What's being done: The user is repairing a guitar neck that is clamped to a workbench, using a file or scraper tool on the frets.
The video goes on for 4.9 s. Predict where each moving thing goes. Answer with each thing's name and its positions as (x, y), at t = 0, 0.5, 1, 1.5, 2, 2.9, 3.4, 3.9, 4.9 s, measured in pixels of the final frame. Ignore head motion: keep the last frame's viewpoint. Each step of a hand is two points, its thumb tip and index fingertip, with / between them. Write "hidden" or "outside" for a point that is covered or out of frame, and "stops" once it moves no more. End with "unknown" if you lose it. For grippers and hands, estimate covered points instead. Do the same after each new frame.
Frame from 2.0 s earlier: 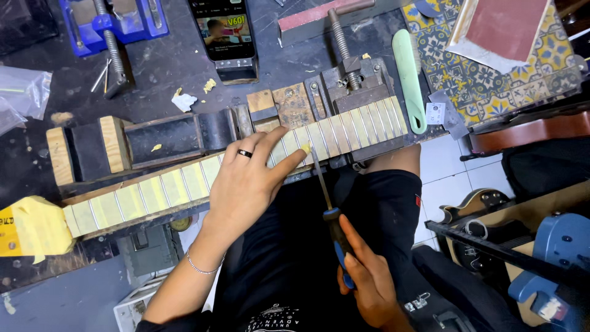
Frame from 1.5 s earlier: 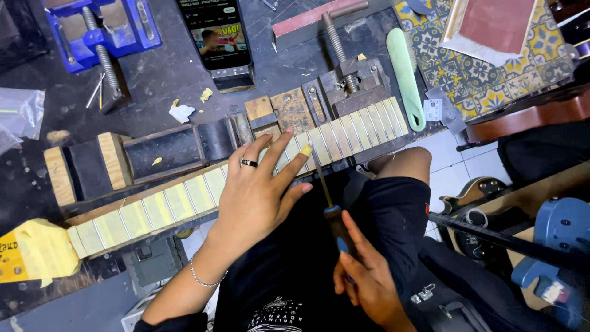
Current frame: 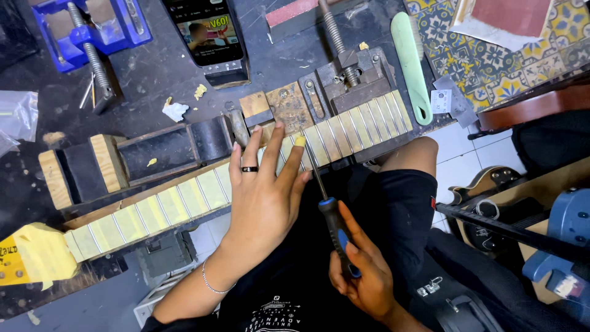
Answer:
fret file with black and blue handle: (328, 206) (328, 210) (327, 210) (327, 202) (333, 208) (324, 196) (331, 210) (331, 204) (336, 216)
left hand: (307, 174)/(300, 149) (286, 174)/(296, 149) (286, 174)/(295, 148) (285, 176)/(295, 146) (283, 175)/(299, 153) (286, 176)/(295, 150) (283, 177)/(295, 151) (287, 179)/(295, 153) (289, 174)/(301, 165)
right hand: (348, 243)/(338, 204) (349, 247)/(339, 209) (346, 248)/(338, 209) (348, 240)/(339, 202) (352, 246)/(344, 206) (346, 233)/(336, 194) (350, 243)/(339, 203) (350, 242)/(342, 200) (351, 258)/(348, 216)

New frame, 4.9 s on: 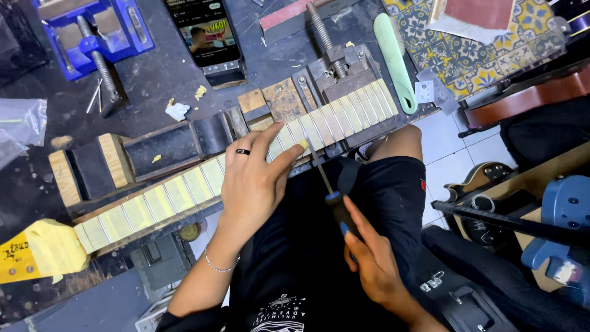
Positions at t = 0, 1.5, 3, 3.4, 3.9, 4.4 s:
fret file with black and blue handle: (334, 198) (336, 208) (342, 195) (334, 195) (334, 206) (334, 185)
left hand: (288, 158)/(298, 148) (285, 161)/(301, 160) (286, 164)/(305, 157) (284, 166)/(305, 159) (282, 168)/(303, 157) (284, 168)/(299, 156)
right hand: (350, 235)/(345, 199) (357, 240)/(348, 205) (355, 234)/(353, 199) (346, 237)/(345, 205) (350, 245)/(348, 209) (347, 224)/(346, 187)

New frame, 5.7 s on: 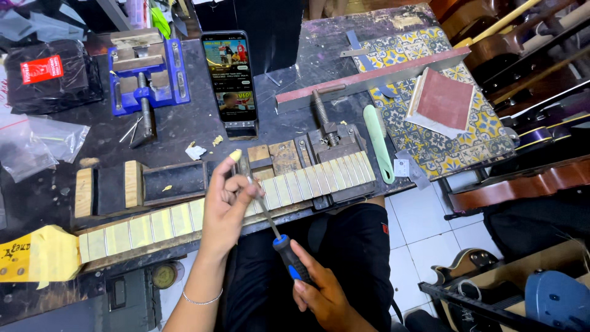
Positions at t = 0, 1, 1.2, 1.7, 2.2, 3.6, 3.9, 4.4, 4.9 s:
fret file with black and blue handle: (281, 243) (276, 240) (275, 249) (276, 244) (281, 238) (294, 244) (303, 249) (315, 246) (310, 249)
left hand: (253, 188)/(236, 158) (274, 225)/(268, 172) (248, 210)/(248, 161) (252, 213)/(251, 180) (274, 221)/(273, 193) (278, 200)/(282, 181) (275, 187)/(285, 176) (302, 213)/(306, 192) (301, 224)/(300, 208)
right hand: (297, 283)/(291, 242) (300, 279)/(287, 238) (305, 287)/(288, 246) (301, 281)/(289, 243) (301, 286)/(292, 239) (306, 292)/(307, 248) (324, 297)/(318, 254) (326, 297)/(326, 255) (324, 302)/(322, 260)

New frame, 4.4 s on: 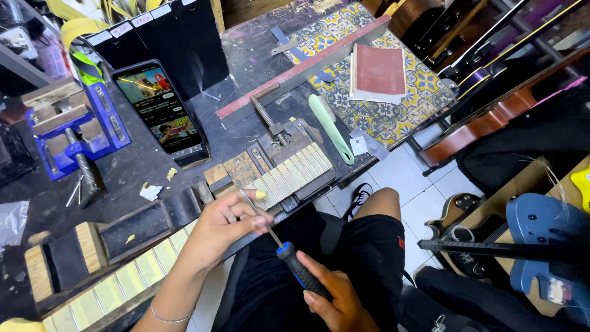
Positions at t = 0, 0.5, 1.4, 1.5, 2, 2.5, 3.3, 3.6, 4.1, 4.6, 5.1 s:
fret file with black and blue handle: (285, 250) (282, 254) (260, 264) (260, 263) (265, 255) (272, 240) (302, 252) (304, 254) (301, 253) (284, 234) (281, 230)
left hand: (263, 222)/(262, 200) (264, 233)/(260, 218) (254, 255)/(243, 222) (254, 252)/(244, 220) (235, 219)/(234, 194) (252, 208)/(246, 200) (241, 232)/(239, 201) (230, 226)/(245, 206) (223, 219)/(251, 206) (232, 221)/(249, 201) (231, 225)/(247, 201)
right hand: (308, 295)/(298, 255) (308, 301)/(297, 261) (286, 307)/(270, 266) (288, 304)/(272, 263) (288, 297)/(275, 254) (286, 281)/(279, 244) (319, 289)/(315, 248) (323, 286)/(316, 252) (321, 283)/(313, 251) (304, 267)/(295, 235) (301, 260)/(293, 228)

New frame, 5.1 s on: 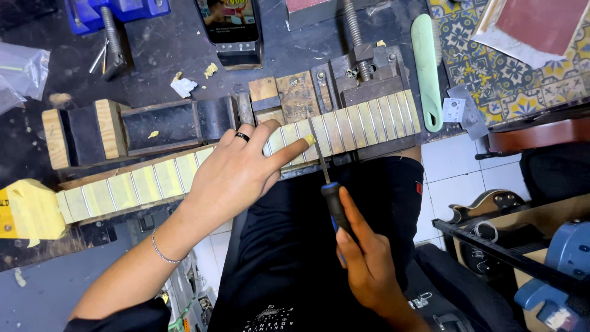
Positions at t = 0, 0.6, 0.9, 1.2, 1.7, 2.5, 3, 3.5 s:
fret file with black and blue handle: (330, 190) (332, 179) (331, 178) (339, 201) (334, 189) (339, 194) (332, 208) (330, 213)
left hand: (273, 163)/(302, 142) (272, 163)/(299, 137) (273, 165)/(299, 138) (273, 167)/(298, 135) (272, 166)/(293, 133) (274, 166)/(290, 129) (274, 165)/(276, 148) (275, 166)/(283, 150)
right hand: (344, 234)/(344, 192) (358, 219)/(344, 179) (356, 213)/(343, 175) (364, 234)/(349, 197) (356, 226)/(346, 184) (361, 233)/(350, 189) (350, 249)/(345, 200) (345, 256)/(342, 207)

